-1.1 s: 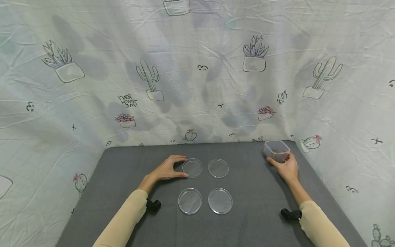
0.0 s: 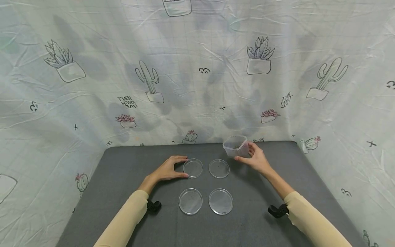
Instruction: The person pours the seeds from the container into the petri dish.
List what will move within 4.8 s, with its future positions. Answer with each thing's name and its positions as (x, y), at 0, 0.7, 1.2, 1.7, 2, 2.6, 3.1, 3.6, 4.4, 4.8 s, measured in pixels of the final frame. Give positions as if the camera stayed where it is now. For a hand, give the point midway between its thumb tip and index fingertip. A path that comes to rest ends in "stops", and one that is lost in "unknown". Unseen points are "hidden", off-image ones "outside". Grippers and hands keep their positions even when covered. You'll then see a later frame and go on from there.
clear plastic seed container: (236, 147) (213, 154) (207, 155) (206, 156) (205, 155) (202, 152) (200, 155) (201, 155) (203, 152) (205, 149)
right hand: (240, 151) (217, 154) (209, 154) (206, 154) (204, 153) (200, 151) (198, 153) (199, 154) (202, 151) (206, 149)

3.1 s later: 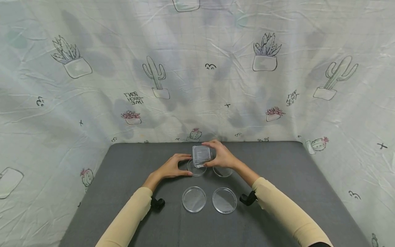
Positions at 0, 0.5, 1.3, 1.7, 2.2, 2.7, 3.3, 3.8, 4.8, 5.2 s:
clear plastic seed container: (202, 156) (203, 156) (206, 153) (207, 150) (215, 148) (235, 146) (264, 149) (272, 150) stops
right hand: (200, 155) (201, 155) (205, 153) (209, 150) (218, 148) (240, 148) (268, 152) (275, 155) (273, 158) (277, 161)

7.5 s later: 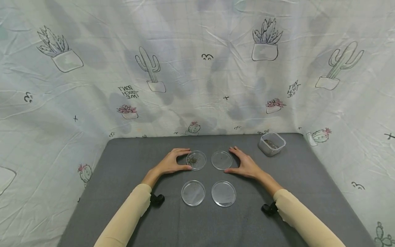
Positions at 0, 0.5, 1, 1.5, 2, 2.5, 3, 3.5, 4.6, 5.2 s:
clear round petri dish lid: (222, 160) (222, 159) (221, 158) (217, 157) (216, 156) (216, 155) (214, 154) (210, 152) (203, 153) (196, 158)
right hand: (225, 161) (224, 161) (222, 158) (219, 157) (218, 156) (218, 155) (216, 153) (210, 150) (198, 152) (192, 157)

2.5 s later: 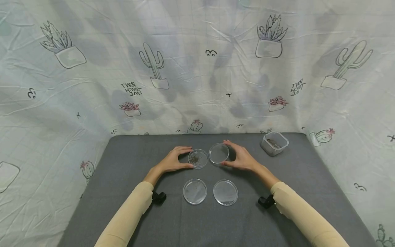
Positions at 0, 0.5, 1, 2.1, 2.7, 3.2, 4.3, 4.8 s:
clear round petri dish lid: (218, 153) (217, 152) (213, 150) (206, 151) (199, 156) (196, 158) (195, 160) (195, 161)
right hand: (221, 153) (218, 151) (213, 148) (200, 150) (195, 155) (191, 158) stops

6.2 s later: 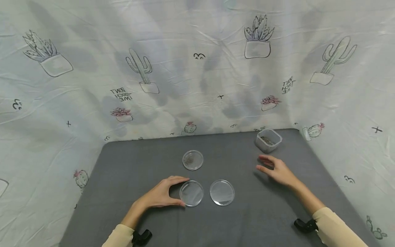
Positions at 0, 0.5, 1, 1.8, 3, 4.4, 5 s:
clear plastic seed container: (268, 141) (268, 141) (268, 141) (267, 141) (255, 147) (211, 173) (209, 178)
right hand: (258, 162) (283, 159) (278, 154) (271, 147) (259, 154) (215, 174) (210, 176)

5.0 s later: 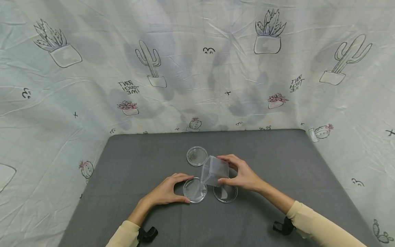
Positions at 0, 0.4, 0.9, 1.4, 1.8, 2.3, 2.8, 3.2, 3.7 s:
clear plastic seed container: (215, 172) (210, 176) (202, 178) (200, 178) (199, 177) (199, 178) (202, 177) (205, 175) (220, 159)
right hand: (216, 170) (210, 174) (200, 177) (197, 177) (196, 176) (196, 177) (202, 175) (206, 172) (224, 160)

